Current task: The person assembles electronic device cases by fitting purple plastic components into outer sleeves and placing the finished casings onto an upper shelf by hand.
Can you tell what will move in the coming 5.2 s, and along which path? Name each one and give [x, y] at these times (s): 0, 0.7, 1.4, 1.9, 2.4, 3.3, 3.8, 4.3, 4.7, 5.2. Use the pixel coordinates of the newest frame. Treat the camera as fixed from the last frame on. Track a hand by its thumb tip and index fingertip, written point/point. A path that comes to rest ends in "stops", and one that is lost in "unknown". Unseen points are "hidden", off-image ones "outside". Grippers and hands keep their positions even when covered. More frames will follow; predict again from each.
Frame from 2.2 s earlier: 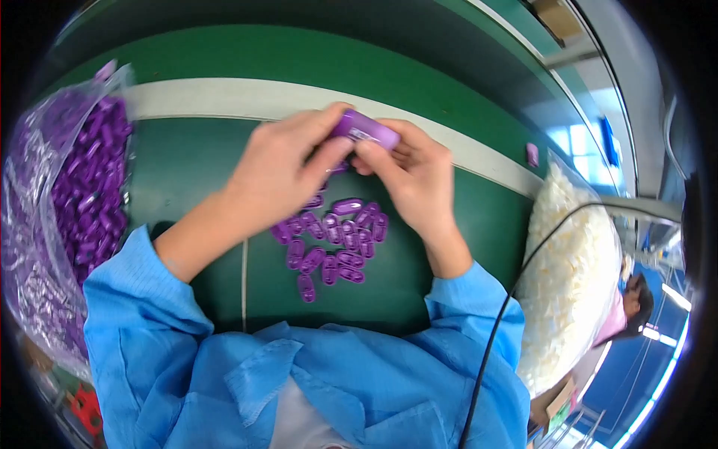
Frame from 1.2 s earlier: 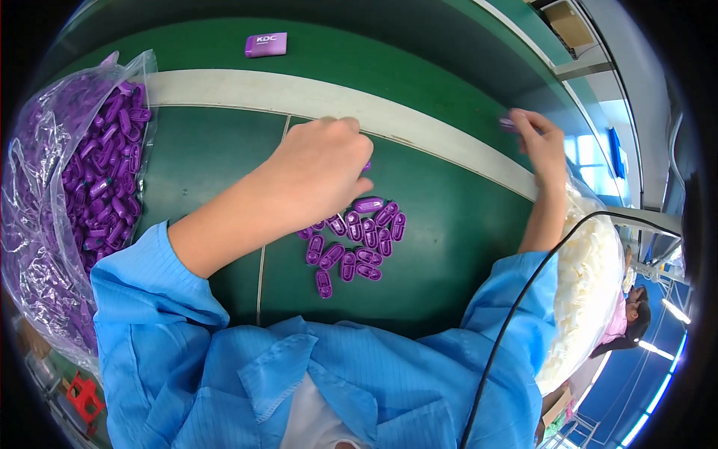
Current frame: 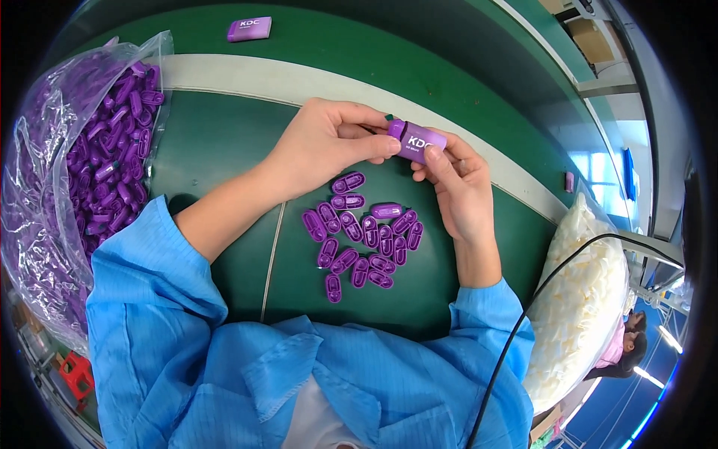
purple KDC sleeve: [422, 144] [412, 147] [374, 68] [328, 34] [316, 31] [172, 26] stops
purple KDC sleeve: [569, 181] [569, 181] [569, 181] [569, 181] [565, 160] [434, 153] [415, 148] stops
purple oval end cap: [396, 129] [392, 134] [357, 59] [316, 33] [297, 30] [239, 26] stops
purple oval end cap: [386, 211] [386, 211] [386, 211] [386, 211] [386, 211] [394, 128] [391, 134] [389, 141] [396, 131] [393, 137]
left hand: [395, 146]/[395, 130] [379, 158]/[396, 116] [358, 62]/[344, 55] [316, 31]/[300, 25] [308, 22]/[327, 1] [390, 144]/[395, 129] [389, 147]/[388, 132] [384, 165]/[392, 130] [385, 166]/[393, 118] [383, 173]/[390, 118]
right hand: [427, 149]/[418, 131] [413, 160]/[418, 139] [453, 113]/[463, 98] [559, 167]/[561, 166] [545, 143]/[544, 141] [427, 154]/[422, 135] [409, 156]/[407, 130] [404, 165]/[409, 139] [404, 156]/[417, 134] [401, 159]/[411, 134]

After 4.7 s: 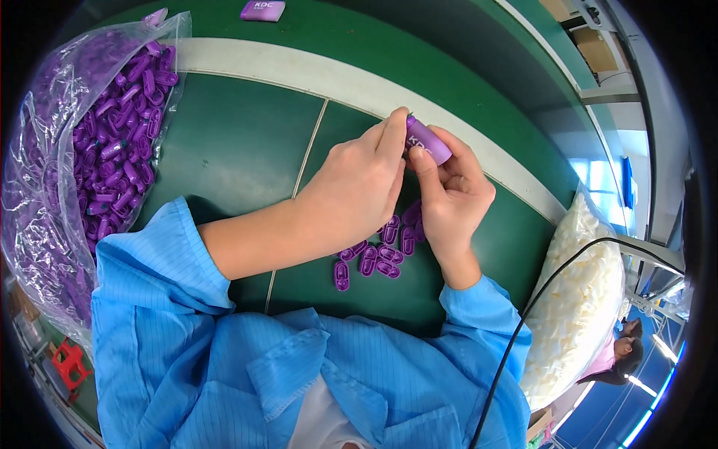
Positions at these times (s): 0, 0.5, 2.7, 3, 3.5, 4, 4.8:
purple KDC sleeve: [427, 143] [424, 144] [272, 29] stops
purple KDC sleeve: hidden hidden [564, 185] [564, 185] [561, 179] [559, 175] [425, 145]
purple oval end cap: [409, 127] [405, 133] [255, 32] stops
purple oval end cap: hidden hidden [387, 116] [369, 101] [376, 115] [395, 111] [405, 129]
left hand: [398, 159]/[409, 114] [396, 166]/[404, 114] [396, 132]/[403, 109] [385, 111]/[389, 87] [381, 122]/[390, 88] [404, 128]/[412, 95] [404, 140]/[407, 115]
right hand: [416, 152]/[428, 131] [413, 154]/[423, 131] [441, 172]/[444, 171] [456, 169]/[456, 162] [542, 137]/[553, 140] [550, 153]/[551, 166] [434, 141]/[432, 122]

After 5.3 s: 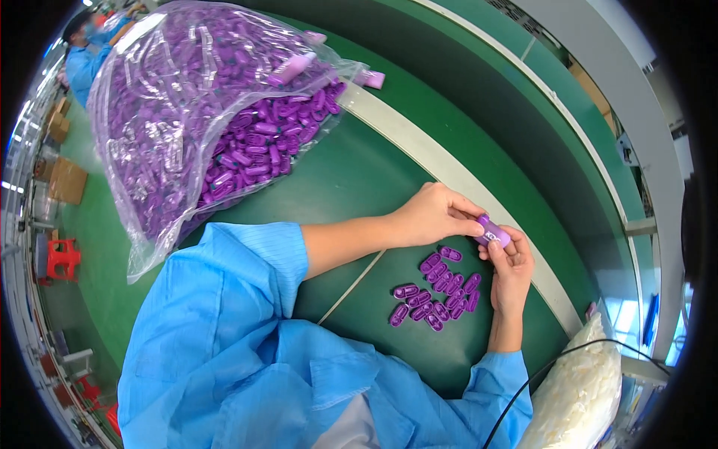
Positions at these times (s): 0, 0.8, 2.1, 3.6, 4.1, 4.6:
purple KDC sleeve: [494, 235] [497, 237] [493, 238] [503, 187] [506, 181] [506, 181]
purple KDC sleeve: [292, 68] [292, 68] [292, 68] [292, 68] [310, 71] [477, 252]
lavender T-shaped plug: [309, 57] [309, 57] [309, 57] [309, 57] [329, 72] [492, 271]
purple oval end cap: [482, 223] [482, 227] [478, 227] [495, 179] [499, 171] [499, 171]
purple end cap with green dot: [275, 80] [275, 80] [275, 80] [275, 80] [373, 151] [465, 237]
left hand: [476, 231]/[482, 214] [471, 233]/[479, 218] [471, 237]/[477, 221] [464, 200]/[471, 150] [320, 85]/[321, 63] [459, 251]/[473, 234]

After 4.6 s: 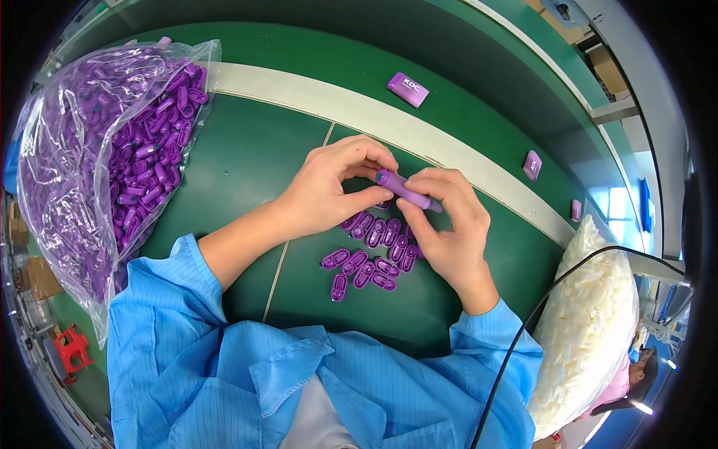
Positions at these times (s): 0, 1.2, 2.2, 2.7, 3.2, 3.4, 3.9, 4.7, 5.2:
lavender T-shaped plug: [434, 207] hidden [443, 192] [439, 191] [432, 201] [433, 197] [435, 197] [449, 193] [445, 200]
purple end cap with green dot: [384, 177] [386, 194] [389, 175] [385, 174] [385, 183] [385, 176] [372, 160] [388, 184] [386, 183]
left hand: [384, 196]/[394, 170] [379, 198]/[386, 185] [381, 189]/[389, 169] [381, 188]/[390, 171] [382, 194]/[386, 187] [385, 187]/[387, 180] [367, 154]/[381, 152] [380, 197]/[393, 173] [385, 195]/[390, 177]
right hand: [406, 201]/[414, 186] [400, 210]/[400, 203] [409, 194]/[410, 174] [405, 193]/[405, 175] [393, 208]/[390, 191] [392, 198]/[390, 182] [400, 196]/[395, 182] [405, 202]/[408, 179] [399, 204]/[403, 181]

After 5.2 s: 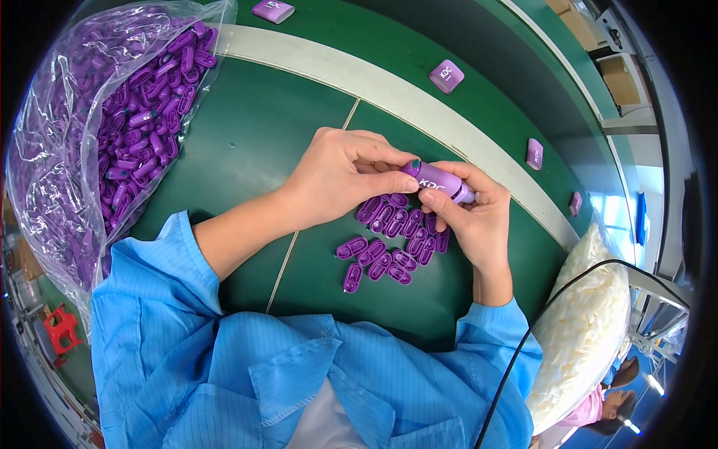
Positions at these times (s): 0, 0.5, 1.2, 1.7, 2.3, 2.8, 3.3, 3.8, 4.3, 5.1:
purple KDC sleeve: [439, 183] [462, 184] [466, 191] stops
purple KDC sleeve: [447, 76] [447, 76] [447, 76] [447, 76] [447, 76] [503, 152] [514, 247] stops
purple KDC sleeve: [534, 154] [534, 154] [534, 154] [534, 154] [534, 154] [534, 154] [534, 154] [460, 83] [536, 138] [494, 172]
lavender T-shaped plug: [469, 195] [487, 196] [478, 218] [492, 215] [502, 218] [509, 209] [548, 188] [503, 113] [493, 104] [471, 89]
right hand: [422, 194]/[426, 170] [449, 190]/[454, 173] [465, 216]/[482, 198] [479, 213]/[494, 199] [490, 217]/[504, 205] [501, 221]/[519, 206] [542, 191]/[553, 181] [501, 120]/[506, 106] [507, 142]/[497, 126] [479, 163]/[469, 154]

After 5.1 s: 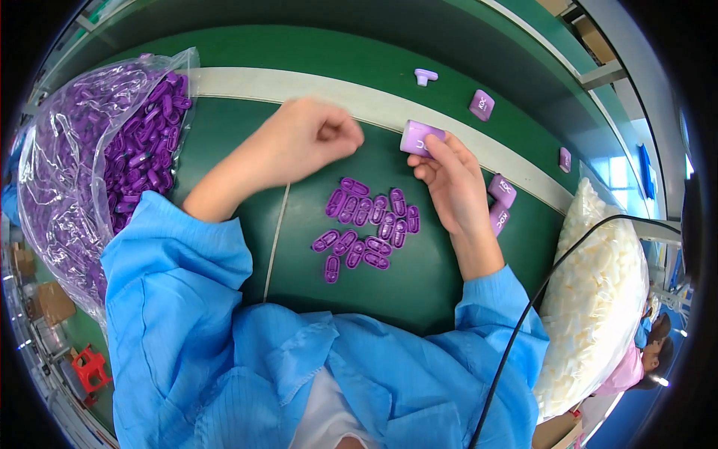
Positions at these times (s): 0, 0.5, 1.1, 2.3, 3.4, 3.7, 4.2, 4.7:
purple KDC sleeve: [422, 139] [390, 119] [384, 118] [380, 131] [369, 106] [261, 51] [228, 53] [228, 53]
purple KDC sleeve: [481, 104] [481, 104] [481, 104] [481, 104] [481, 104] [481, 104] [329, 60] [394, 124]
lavender T-shaped plug: [425, 76] [425, 76] [425, 76] [425, 76] [425, 76] [425, 76] [297, 39] [360, 135]
purple oval end cap: [355, 186] [354, 153] [354, 108] [360, 129] [345, 99] [285, 74] [213, 54] [213, 54]
left hand: [352, 148]/[356, 140] [354, 153]/[368, 142] [365, 122]/[370, 103] [367, 145]/[369, 124] [359, 115]/[355, 96] [253, 41]/[244, 41] [304, 43]/[282, 40] [355, 142]/[359, 127]
right hand: [431, 139]/[421, 134] [406, 128]/[402, 122] [405, 125]/[396, 115] [391, 148]/[394, 126] [371, 124]/[378, 102] [392, 43]/[411, 52] [346, 51]/[378, 48] [413, 115]/[403, 124]

